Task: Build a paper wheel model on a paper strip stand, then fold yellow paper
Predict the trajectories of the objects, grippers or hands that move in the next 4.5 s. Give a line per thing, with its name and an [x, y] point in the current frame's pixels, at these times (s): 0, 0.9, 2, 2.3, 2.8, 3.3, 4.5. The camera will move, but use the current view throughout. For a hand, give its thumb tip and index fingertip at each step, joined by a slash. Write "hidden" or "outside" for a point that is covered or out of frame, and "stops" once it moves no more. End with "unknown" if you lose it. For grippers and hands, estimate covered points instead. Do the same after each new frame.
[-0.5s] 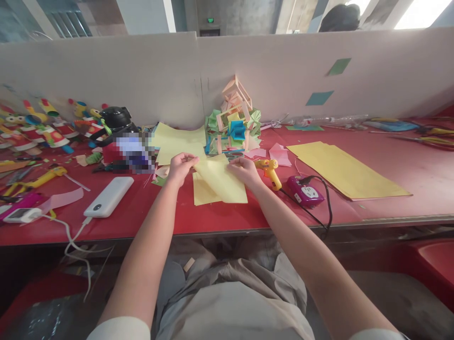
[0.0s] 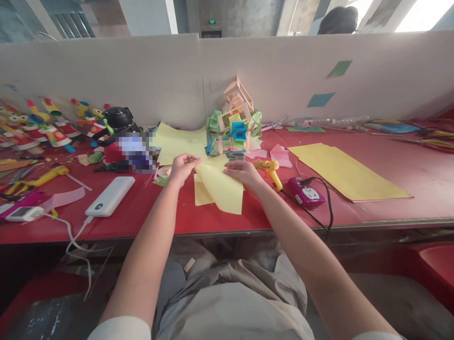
left hand: [203, 160]/[196, 160] [203, 160]/[198, 160] [202, 163]/[197, 165] [203, 163]/[198, 165] [200, 162]/[196, 156] [206, 152]/[202, 159] [218, 166]/[210, 158]
right hand: [222, 171]/[224, 168] [228, 168]/[227, 165] [230, 168]/[230, 164] [230, 169]/[229, 166] [230, 169]/[229, 164] [232, 164]/[231, 160] [228, 163]/[227, 158]

